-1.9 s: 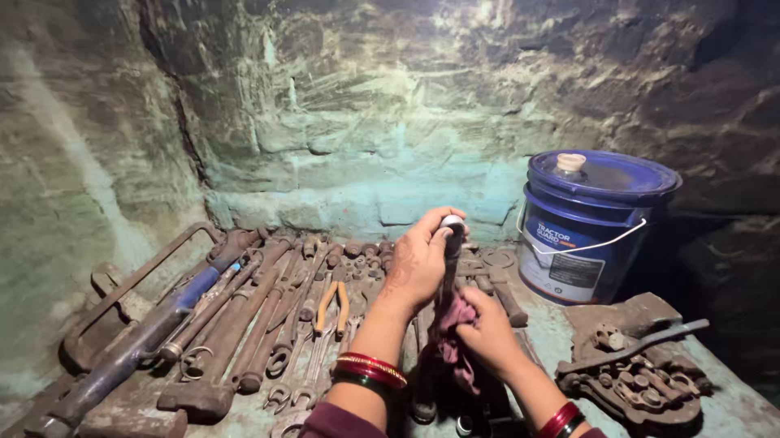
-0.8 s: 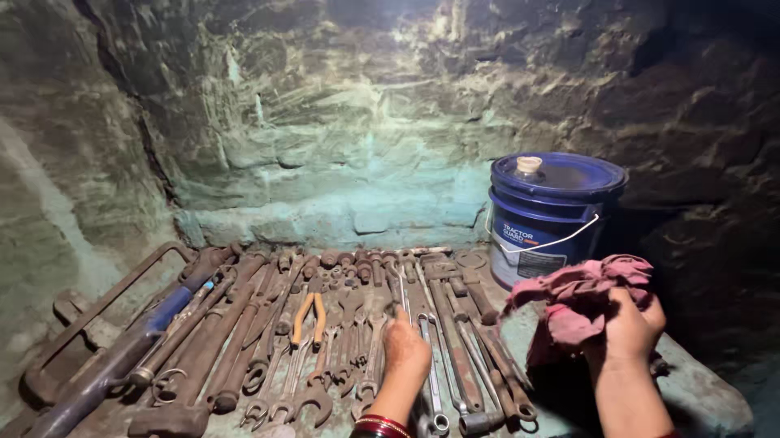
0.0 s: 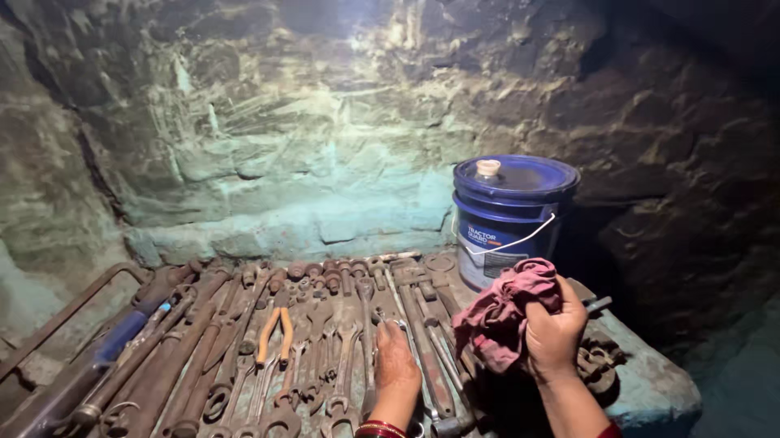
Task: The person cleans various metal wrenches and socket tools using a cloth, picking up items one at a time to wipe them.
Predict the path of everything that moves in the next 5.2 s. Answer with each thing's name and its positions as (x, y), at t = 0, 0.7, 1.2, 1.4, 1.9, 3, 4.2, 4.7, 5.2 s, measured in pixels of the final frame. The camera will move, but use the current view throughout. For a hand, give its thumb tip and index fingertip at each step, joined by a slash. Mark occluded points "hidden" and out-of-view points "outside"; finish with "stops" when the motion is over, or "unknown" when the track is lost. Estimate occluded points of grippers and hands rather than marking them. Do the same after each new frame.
pink cloth rag: (506, 311) (467, 334) (520, 294) (513, 299) (515, 310) (495, 321) (431, 308) (400, 302) (405, 270)
metal ring wrench: (385, 341) (387, 350) (382, 366) (386, 364) (383, 361) (383, 361) (383, 361) hidden hidden
long dark ring wrench: (368, 343) (368, 343) (368, 343) (368, 343) (368, 343) (368, 343) (387, 291) (371, 321) (354, 327)
left hand: (400, 355)/(391, 320) (440, 359)/(448, 335) (405, 435)/(413, 432) (413, 436)/(414, 428) (365, 383)/(364, 376) (389, 378)/(378, 367) (383, 329)/(382, 332) (372, 340)/(374, 313) (344, 223)/(367, 236)
right hand: (526, 295)/(531, 274) (478, 313)/(463, 298) (542, 275)/(543, 272) (536, 276)/(539, 273) (536, 286)/(538, 283) (518, 295)/(521, 287) (440, 278)/(442, 265) (391, 263)/(390, 237) (396, 243)/(391, 217)

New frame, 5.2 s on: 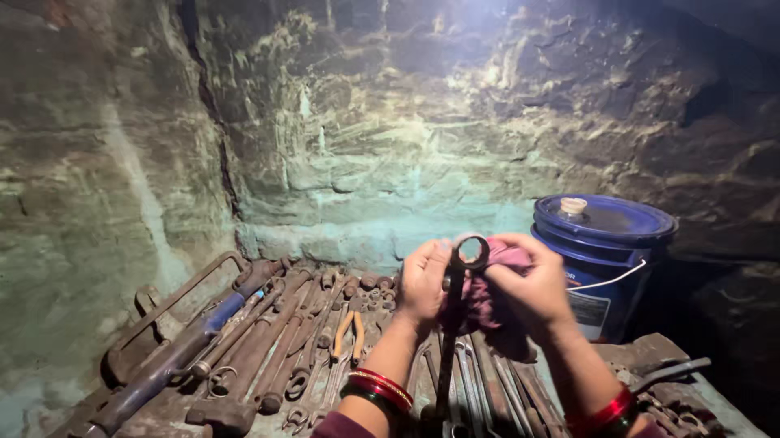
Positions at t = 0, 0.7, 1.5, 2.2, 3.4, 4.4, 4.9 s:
pink cloth rag: (497, 292) (477, 248) (432, 244) (460, 279) (440, 246) (469, 254) (463, 233)
long dark ring wrench: (450, 335) (451, 303) (429, 297) (446, 294) (443, 289) (452, 288) (460, 282)
left hand: (443, 241)/(462, 256) (454, 280)/(456, 288) (443, 300)/(453, 287) (442, 279)/(448, 273) (441, 269)/(445, 259) (456, 278)/(455, 263) (454, 281)/(462, 256)
right hand: (492, 265)/(489, 241) (467, 258)/(477, 225) (442, 251)/(442, 229) (476, 283)/(458, 250) (439, 246)/(440, 227) (469, 251)/(461, 225) (469, 231)/(454, 207)

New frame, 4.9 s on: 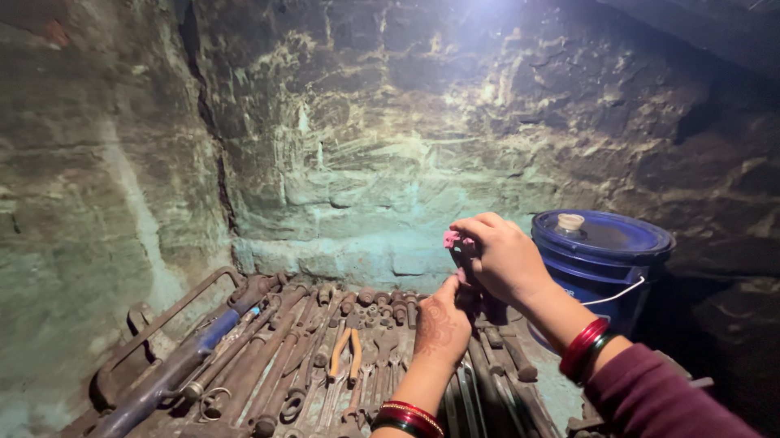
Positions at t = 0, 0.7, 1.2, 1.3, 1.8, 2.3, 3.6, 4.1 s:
pink cloth rag: (463, 253) (477, 327) (430, 388) (423, 386) (430, 392) (437, 390) (463, 338) (447, 320)
long dark ring wrench: (461, 304) (446, 330) (401, 351) (397, 343) (397, 350) (406, 321) (442, 324) (435, 326)
left hand: (455, 302)/(462, 276) (447, 278)/(442, 262) (417, 322)/(391, 308) (414, 325)/(394, 321) (399, 303)/(392, 315) (393, 255)/(406, 274) (484, 233)/(472, 248) (469, 234)/(459, 237)
right hand: (469, 251)/(454, 227) (464, 286)/(461, 275) (425, 399)/(441, 382) (423, 407)/(442, 388) (431, 398)/(429, 389) (442, 404)/(442, 373) (452, 319)/(449, 309) (459, 299)/(461, 269)

